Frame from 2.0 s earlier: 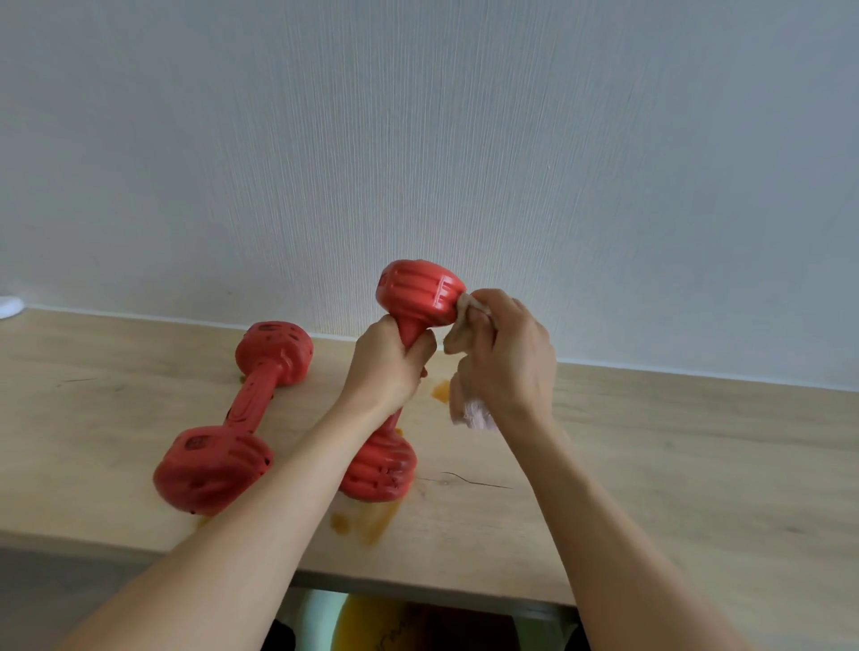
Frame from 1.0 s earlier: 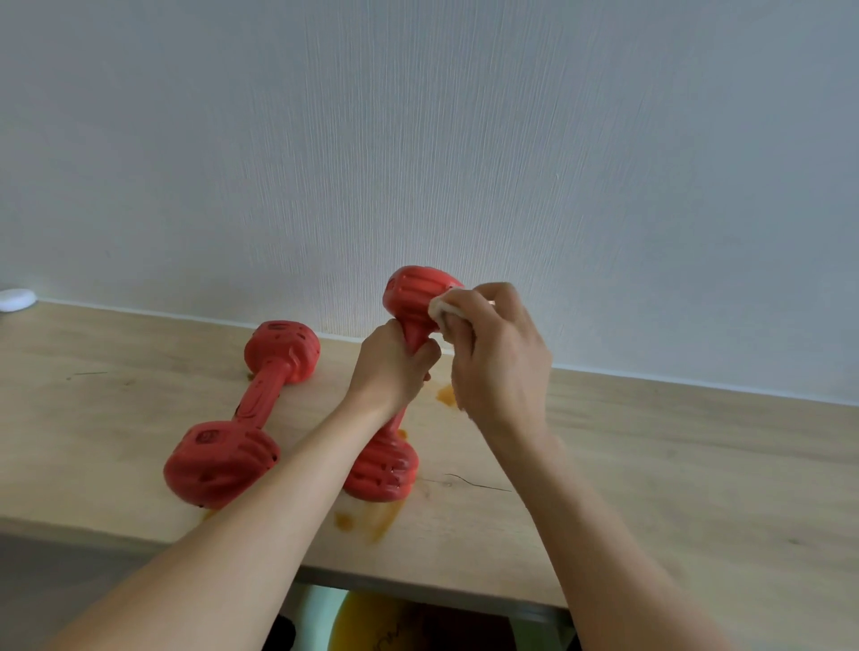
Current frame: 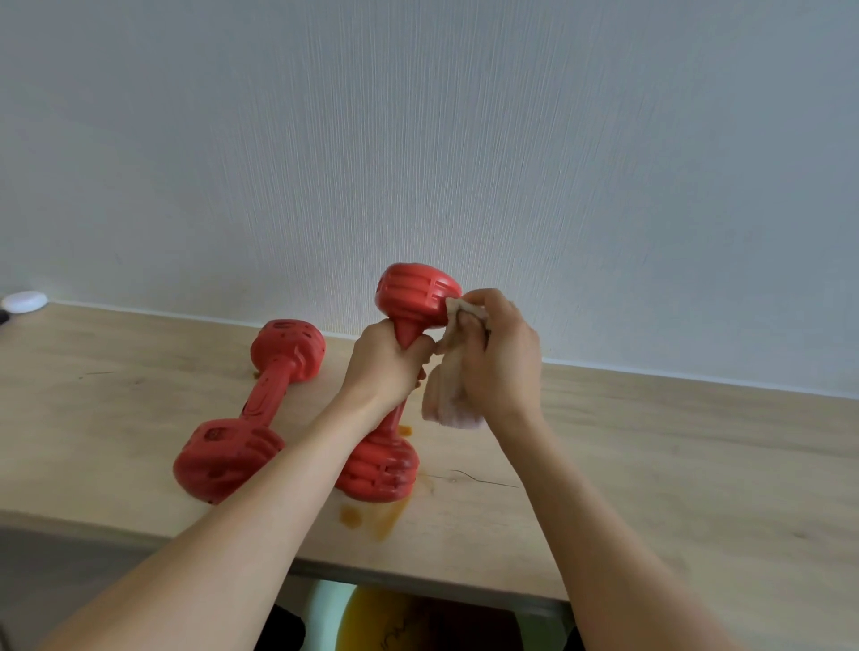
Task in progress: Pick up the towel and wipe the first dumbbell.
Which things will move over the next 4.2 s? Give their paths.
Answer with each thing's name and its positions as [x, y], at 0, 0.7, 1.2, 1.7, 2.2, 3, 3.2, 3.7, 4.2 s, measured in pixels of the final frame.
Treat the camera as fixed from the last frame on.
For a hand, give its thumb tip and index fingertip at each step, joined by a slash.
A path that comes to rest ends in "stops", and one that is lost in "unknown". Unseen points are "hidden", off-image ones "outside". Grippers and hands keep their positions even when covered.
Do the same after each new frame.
red dumbbell: [399, 378] [403, 380] [407, 383] [393, 380] [397, 380] [414, 388] [411, 389] [404, 386] [391, 376]
small beige towel: [452, 368] [464, 348] [466, 369] [464, 366] [453, 356] [490, 353] [481, 364] [469, 363] [464, 356]
left hand: [419, 338]/[428, 350] [428, 342]/[429, 357] [435, 344]/[437, 361] [440, 334]/[437, 345] [428, 338]/[431, 358] [444, 356]/[442, 377] [445, 352]/[440, 377] [438, 352]/[433, 372] [444, 331]/[430, 340]
right hand: [471, 312]/[455, 311] [476, 297]/[467, 297] [487, 307]/[477, 304] [473, 305]/[471, 303] [459, 303]/[458, 306] [498, 281]/[494, 296] [494, 293]/[485, 311] [487, 305]/[478, 306] [477, 297]/[473, 302]

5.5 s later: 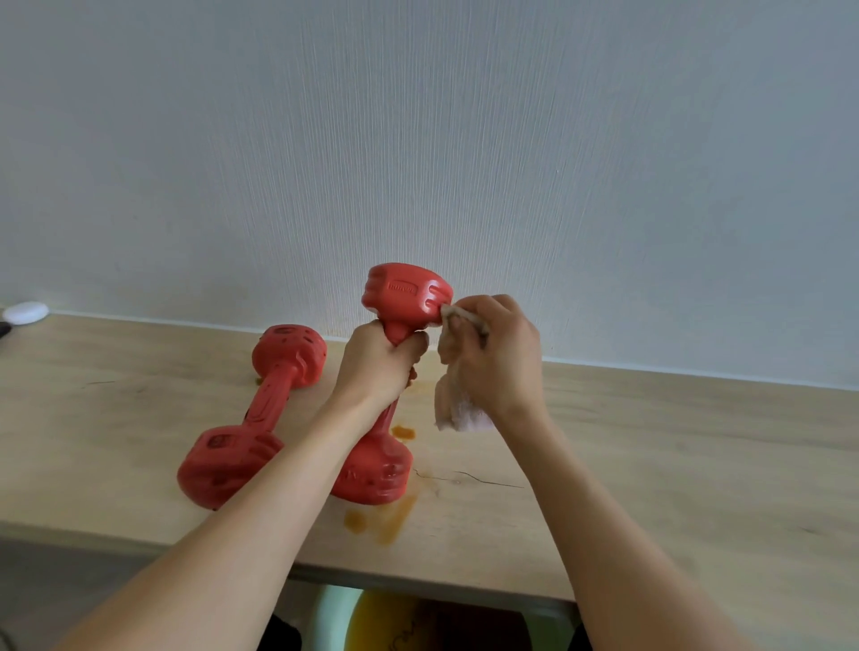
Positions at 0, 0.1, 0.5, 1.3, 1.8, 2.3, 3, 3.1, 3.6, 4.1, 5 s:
red dumbbell: [389, 380] [389, 380] [390, 383] [395, 386] [388, 385] [393, 385] [402, 383] [413, 388] [423, 389] [416, 389] [422, 381]
small beige towel: [456, 372] [445, 366] [454, 374] [465, 360] [451, 352] [456, 368] [496, 319] [486, 324] [505, 350] [495, 347] [525, 360]
left hand: [418, 335]/[420, 352] [418, 332]/[419, 351] [419, 342]/[420, 355] [428, 344]/[431, 360] [420, 343]/[421, 361] [431, 342]/[428, 365] [445, 335]/[433, 354] [455, 339]/[435, 355] [462, 345]/[452, 351] [452, 349]/[442, 353] [465, 356]/[458, 349]
right hand: [457, 312]/[447, 317] [442, 306]/[438, 312] [458, 315]/[447, 318] [471, 299]/[472, 300] [475, 303]/[459, 284] [480, 315]/[466, 302] [514, 274]/[503, 255] [501, 285]/[482, 259] [510, 292]/[483, 276] [496, 293]/[474, 277] [511, 286]/[488, 283]

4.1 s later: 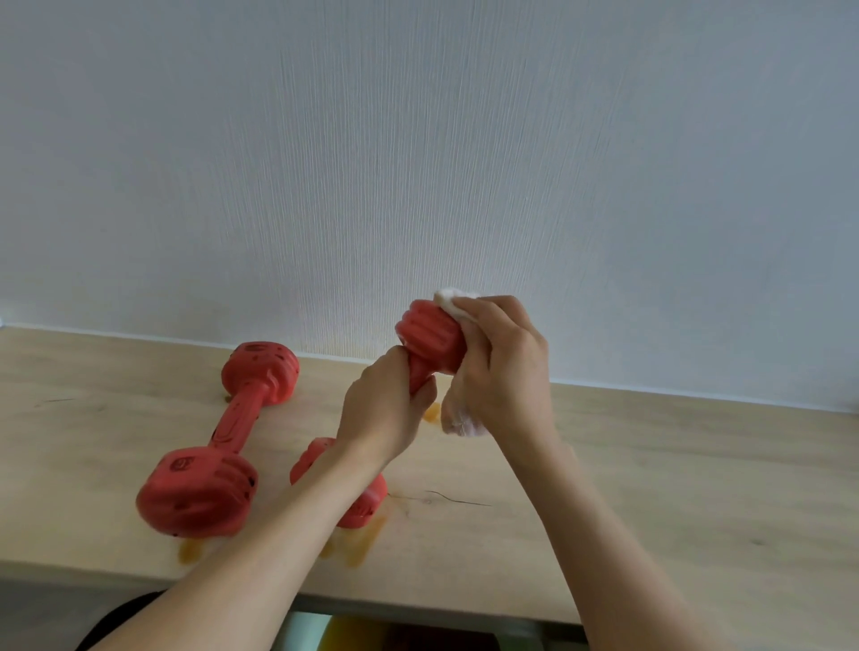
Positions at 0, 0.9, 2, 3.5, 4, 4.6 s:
red dumbbell: [388, 408] [394, 401] [403, 412] [400, 388] [394, 392] [392, 398]
small beige towel: [464, 368] [493, 381] [525, 412] [491, 339] [441, 325] [402, 308]
left hand: [425, 368]/[415, 373] [437, 375]/[430, 369] [454, 399]/[444, 369] [431, 354]/[417, 353] [428, 378]/[418, 363] [417, 377]/[410, 370]
right hand: [466, 316]/[445, 300] [480, 310]/[459, 306] [492, 320]/[481, 352] [506, 277]/[489, 300] [425, 347]/[434, 278] [382, 323]/[400, 263]

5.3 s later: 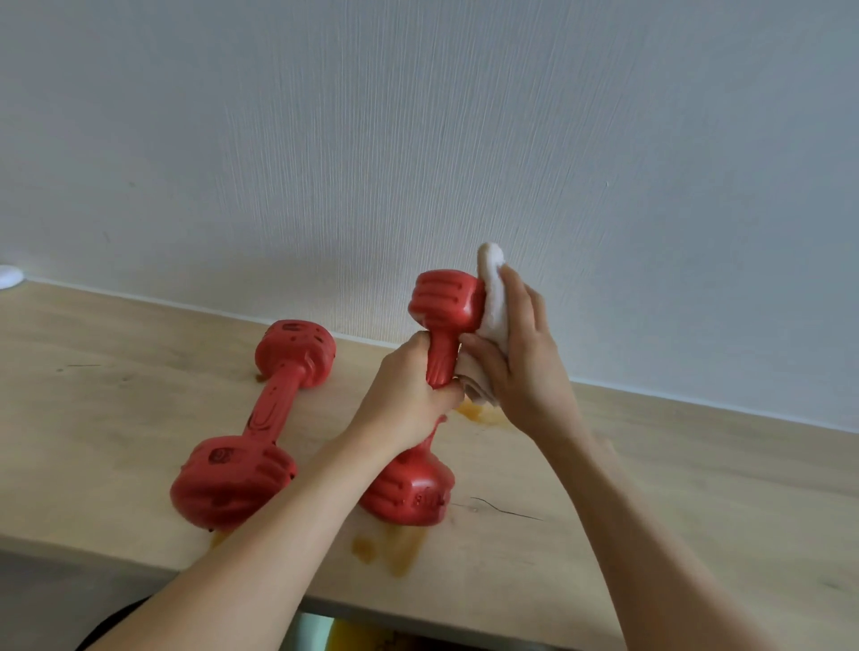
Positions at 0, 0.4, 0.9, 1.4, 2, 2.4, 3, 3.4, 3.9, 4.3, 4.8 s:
red dumbbell: [429, 392] [432, 399] [424, 401] [438, 406] [443, 410] [450, 414] [435, 407] [445, 403] [450, 404] [442, 400] [448, 405]
small beige towel: [489, 322] [477, 320] [467, 309] [507, 346] [511, 349] [519, 347] [507, 343] [515, 335] [501, 318] [475, 304] [521, 341]
left hand: [457, 381]/[449, 361] [456, 390]/[458, 364] [454, 388]/[449, 378] [475, 405]/[471, 385] [476, 406]/[477, 390] [478, 413]/[463, 382] [458, 410]/[454, 380] [467, 407]/[462, 379] [469, 405]/[464, 383] [461, 400]/[464, 375] [476, 417]/[471, 385]
right hand: [468, 331]/[497, 267] [441, 330]/[481, 258] [432, 344]/[480, 260] [479, 367]/[503, 300] [468, 358]/[497, 297] [470, 354]/[515, 316] [459, 359]/[501, 304] [465, 346]/[508, 292] [450, 333]/[503, 270] [431, 337]/[483, 261] [467, 355]/[514, 302]

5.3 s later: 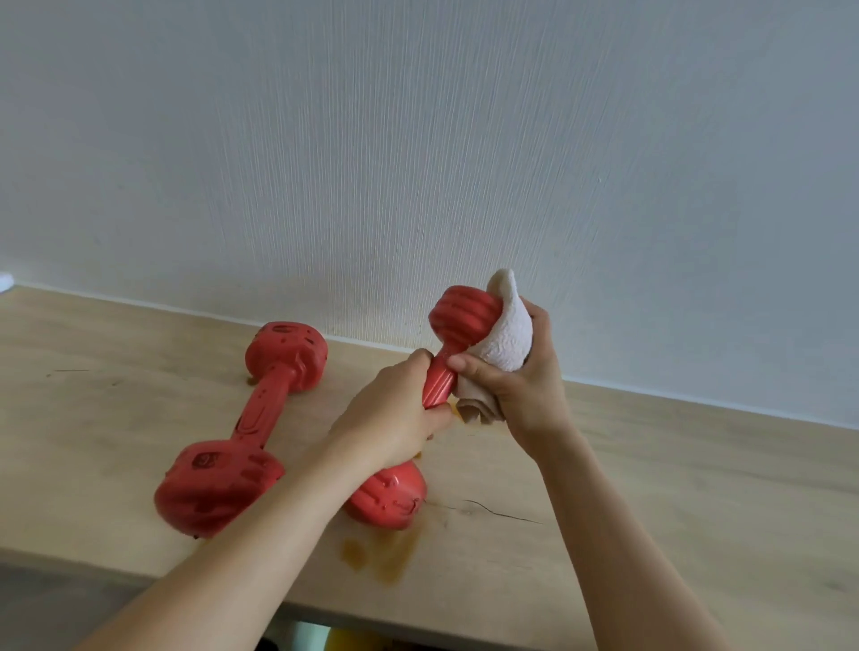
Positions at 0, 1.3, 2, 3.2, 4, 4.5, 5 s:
red dumbbell: [427, 404] [448, 419] [431, 412] [420, 417] [425, 426] [451, 415] [480, 442]
small beige towel: [501, 342] [519, 352] [499, 344] [456, 336] [468, 354] [605, 386] [659, 444]
left hand: [451, 403]/[441, 380] [485, 425]/[475, 401] [463, 421]/[456, 382] [447, 425]/[444, 403] [452, 436]/[448, 413] [475, 403]/[467, 400] [504, 426]/[504, 435]
right hand: [446, 363]/[495, 303] [476, 353]/[478, 315] [452, 358]/[485, 331] [445, 328]/[452, 291] [480, 361]/[461, 304] [612, 377]/[612, 344] [678, 430]/[629, 443]

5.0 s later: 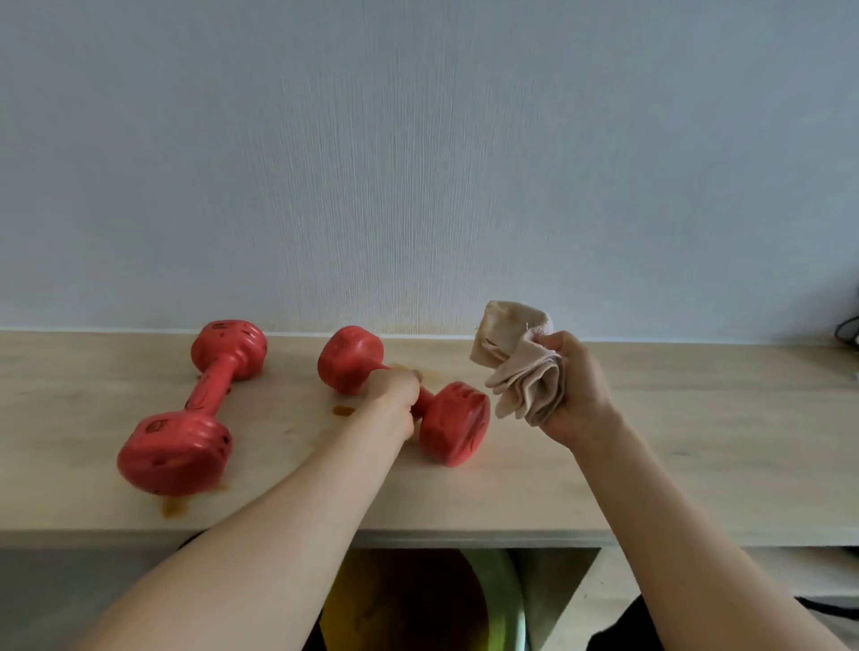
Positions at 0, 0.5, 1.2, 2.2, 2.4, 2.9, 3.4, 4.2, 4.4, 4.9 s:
red dumbbell: [401, 393] [394, 398] [396, 374] [363, 374] [359, 364] [347, 364] [351, 371] [355, 377] stops
small beige towel: [519, 360] [543, 354] [554, 336] [435, 274] [417, 270] [367, 287] [387, 296] [393, 335] [403, 334] [411, 337]
left hand: [420, 377]/[420, 384] [402, 385]/[422, 364] [447, 382]/[444, 358] [389, 327]/[388, 333] [381, 317]/[381, 326] [358, 318]/[368, 333] [364, 330]/[372, 344] [370, 339]/[375, 355] stops
right hand: [529, 345]/[501, 365] [554, 339]/[519, 354] [568, 296]/[530, 333] [421, 252]/[425, 255] [404, 248]/[413, 256] [380, 304]/[349, 263] [377, 307]/[366, 268] [388, 297]/[363, 279] [393, 280]/[377, 268] [401, 273]/[390, 260]

